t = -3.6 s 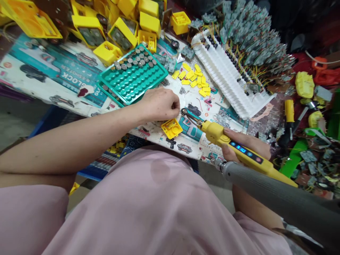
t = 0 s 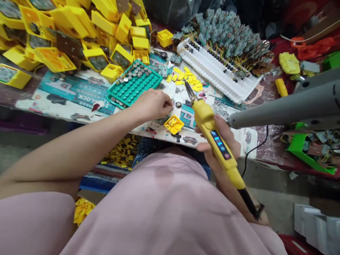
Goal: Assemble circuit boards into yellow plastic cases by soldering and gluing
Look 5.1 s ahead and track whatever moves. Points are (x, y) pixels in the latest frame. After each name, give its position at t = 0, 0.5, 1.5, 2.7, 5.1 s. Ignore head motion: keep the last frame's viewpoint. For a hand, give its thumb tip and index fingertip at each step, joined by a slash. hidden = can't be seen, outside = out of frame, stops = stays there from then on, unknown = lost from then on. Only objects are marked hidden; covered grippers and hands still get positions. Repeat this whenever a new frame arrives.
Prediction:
yellow soldering iron: (218, 142) (185, 102) (230, 139) (222, 145) hidden
left hand: (169, 106)/(170, 108) (169, 108)/(171, 108) (172, 110)/(171, 114) (174, 112)/(173, 116) (178, 111)/(175, 114)
right hand: (197, 146)/(214, 122) (177, 103)/(179, 91) (212, 138)/(220, 114) (202, 140)/(203, 127) unknown

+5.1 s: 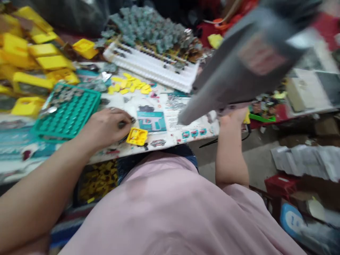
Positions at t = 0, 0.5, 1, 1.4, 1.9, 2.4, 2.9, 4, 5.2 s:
small yellow plastic case: (137, 137) (137, 137) (137, 137) (137, 137) (135, 139) (121, 139) stops
small round black speaker: (133, 120) (133, 120) (133, 120) (133, 120) (133, 120) (133, 120) hidden (137, 120) (124, 122)
left hand: (133, 121)/(132, 125) (130, 123)/(133, 126) (121, 117)/(126, 119) (113, 141)/(113, 134) (115, 139)/(119, 135) (116, 141)/(120, 136) (116, 140)/(122, 136) (111, 139)/(116, 136) (112, 139)/(119, 134)

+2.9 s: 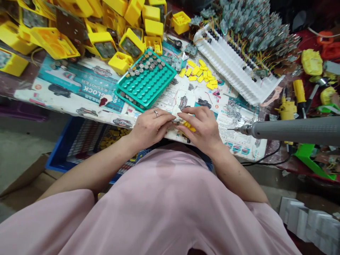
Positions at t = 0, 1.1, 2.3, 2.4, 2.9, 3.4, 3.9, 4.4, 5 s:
small round black speaker: hidden (193, 110) (189, 109) (189, 109) (189, 110) (193, 109) (196, 122) (191, 124) (193, 125)
left hand: (171, 121)/(175, 119) (169, 119)/(174, 118) (171, 119)/(176, 118) (170, 120)/(177, 116) (169, 119)/(175, 118) (171, 120)/(176, 116) (164, 122)/(174, 122) (158, 125)/(169, 119) (187, 133)/(194, 111)
right hand: (175, 125)/(176, 116) (192, 112)/(188, 109) (174, 123)/(176, 121) (175, 124)/(178, 116) (192, 113)/(182, 108) (193, 111)/(189, 105) (198, 126)/(194, 121) (193, 124)/(190, 123) (196, 126)/(194, 124)

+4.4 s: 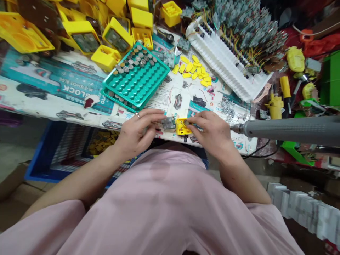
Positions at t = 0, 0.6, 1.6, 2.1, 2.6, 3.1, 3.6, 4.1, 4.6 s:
small yellow plastic case: (183, 127) (184, 127) (185, 127) (185, 127) (185, 126) (186, 127) (188, 133) (188, 133) (191, 131)
small grey-green circuit board: (168, 123) hidden hidden hidden (169, 118) (168, 122) (184, 116) (192, 115) (200, 131)
left hand: (154, 126)/(165, 120) (183, 132)/(190, 110) (181, 132)/(190, 109) (178, 132)/(185, 110) (168, 121)/(174, 112) (168, 128)/(170, 114) (189, 124)/(188, 107) (188, 119)/(195, 101) (185, 136)/(194, 124)
right hand: (189, 123)/(186, 122) (193, 125)/(190, 123) (196, 125)/(192, 127) (199, 124)/(193, 126) (184, 134)/(186, 114) (182, 132)/(181, 119) (194, 125)/(183, 119) (199, 127)/(192, 124) (204, 137)/(201, 133)

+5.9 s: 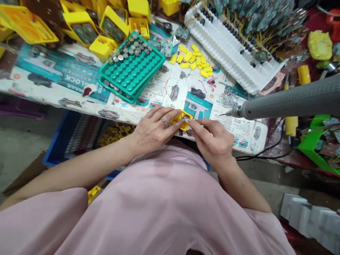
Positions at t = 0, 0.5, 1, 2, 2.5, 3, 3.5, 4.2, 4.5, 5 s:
small yellow plastic case: (183, 120) (180, 121) (180, 120) (176, 120) (176, 119) (178, 121) (177, 117) (180, 120) (179, 121) (177, 121)
small grey-green circuit board: (191, 125) (191, 126) (187, 124) (179, 121) (178, 120) (182, 123) (189, 116) (192, 120) (190, 122) (189, 121)
left hand: (174, 130)/(187, 123) (172, 128)/(182, 119) (173, 128)/(180, 125) (172, 124)/(173, 123) (171, 125)/(172, 123) (177, 121)/(183, 112) (186, 124)/(183, 122) (175, 129)/(187, 122) (175, 130)/(185, 124) (173, 130)/(185, 121)
right hand: (197, 127)/(187, 121) (198, 132)/(193, 130) (195, 131)/(189, 126) (189, 131)/(180, 125) (181, 130)/(178, 126) (188, 133)/(181, 121) (184, 124)/(192, 111) (191, 132)/(195, 116) (187, 127)/(186, 113) (189, 125)/(184, 109)

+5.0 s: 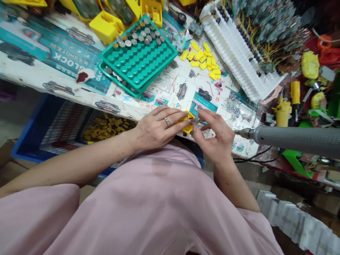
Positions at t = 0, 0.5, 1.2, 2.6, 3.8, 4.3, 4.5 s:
small yellow plastic case: (186, 122) (186, 122) (185, 123) (188, 121) (187, 122) (194, 123) (196, 122)
small grey-green circuit board: (198, 123) (198, 123) (189, 121) (188, 121) (187, 122) (194, 124) (196, 122)
grey electric screwdriver: (299, 139) (299, 139) (299, 139) (299, 139) outside outside outside
left hand: (178, 130)/(193, 123) (179, 129)/(188, 125) (179, 126)/(178, 122) (181, 130)/(187, 124) (187, 134)/(187, 125) (187, 129)/(192, 126) (192, 128)/(192, 125)
right hand: (196, 127)/(196, 111) (194, 125)/(195, 109) (190, 130)/(188, 124) (186, 132)/(186, 129) (282, 148)/outside (272, 98)/(285, 80) (285, 86)/(284, 74)

